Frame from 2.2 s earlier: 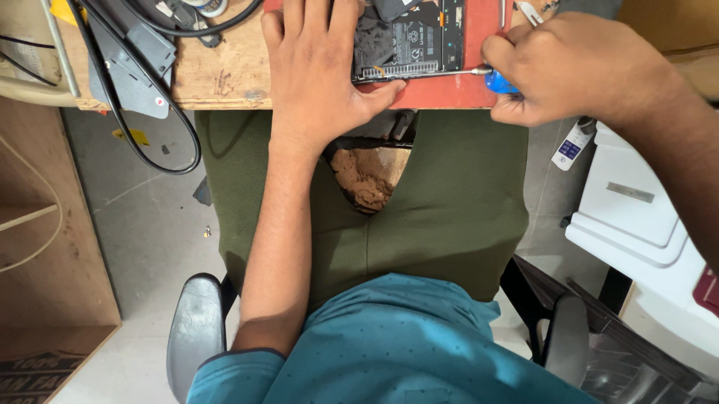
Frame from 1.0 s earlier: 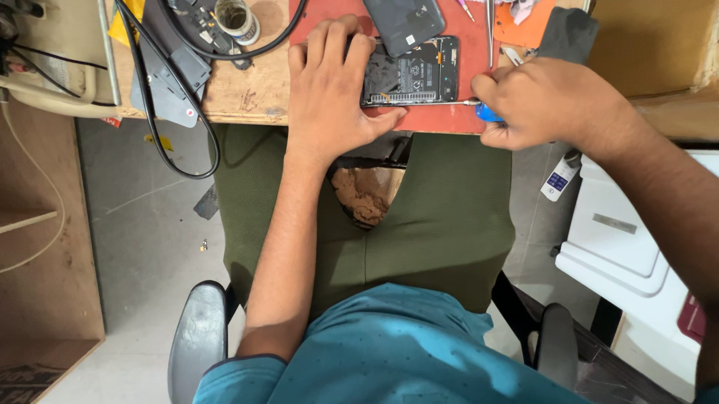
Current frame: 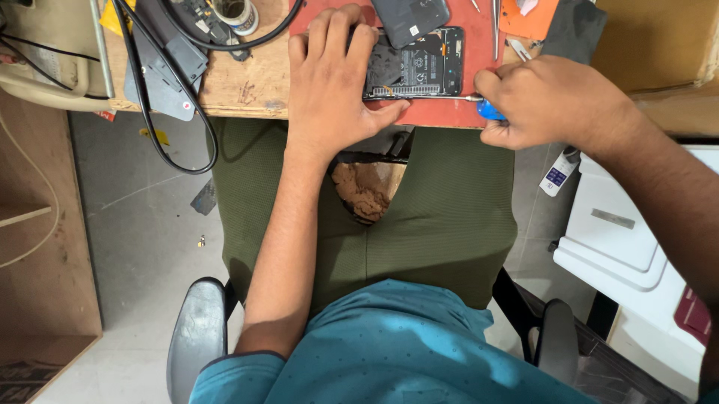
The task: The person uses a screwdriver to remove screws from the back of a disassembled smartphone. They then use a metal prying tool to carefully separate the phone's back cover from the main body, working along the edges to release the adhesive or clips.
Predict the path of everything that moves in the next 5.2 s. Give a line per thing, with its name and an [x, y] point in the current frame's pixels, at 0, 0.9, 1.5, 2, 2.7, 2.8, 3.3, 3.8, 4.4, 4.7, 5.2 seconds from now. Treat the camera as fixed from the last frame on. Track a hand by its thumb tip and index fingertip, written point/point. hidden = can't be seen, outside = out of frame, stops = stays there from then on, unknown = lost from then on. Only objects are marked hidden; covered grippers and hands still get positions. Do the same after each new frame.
blue-handled screwdriver: [476, 100] [475, 103] [473, 107] [468, 104] [465, 104] [466, 105] [466, 106] [468, 106] [471, 105] [469, 105] [457, 111]
left hand: [399, 105]/[371, 38] [397, 107]/[371, 40] [399, 108]/[369, 40] [398, 109]/[371, 38] [400, 112]/[372, 41] [400, 112]/[371, 41] [400, 115]/[371, 42] [398, 117]/[372, 40] [368, 127]/outside [369, 127]/outside [360, 125]/[362, 1]
right hand: [492, 121]/[511, 90] [488, 127]/[507, 93] [484, 132]/[499, 97] [479, 131]/[497, 95] [481, 127]/[498, 93] [482, 127]/[499, 94] [479, 130]/[497, 95] [483, 131]/[498, 94] [486, 134]/[498, 97] [484, 130]/[498, 94] [468, 135]/[491, 103]

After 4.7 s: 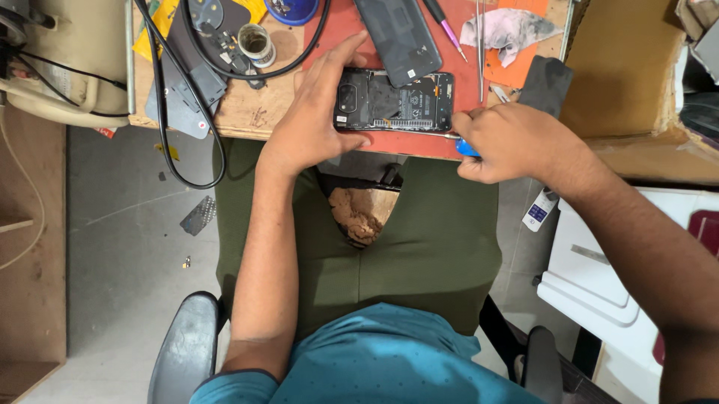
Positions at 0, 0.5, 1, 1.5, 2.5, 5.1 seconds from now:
blue-handled screwdriver: [455, 138] [444, 142] [440, 140] [427, 141] [424, 145] [458, 137]
left hand: [367, 151]/[361, 35] [359, 148]/[370, 46] [340, 141]/[362, 52] [349, 143]/[361, 57] [355, 141]/[352, 120] unknown
right hand: [468, 160]/[480, 130] [453, 163]/[473, 137] [447, 161]/[466, 132] [434, 164]/[452, 136] [431, 167]/[449, 139] [459, 163]/[467, 126]

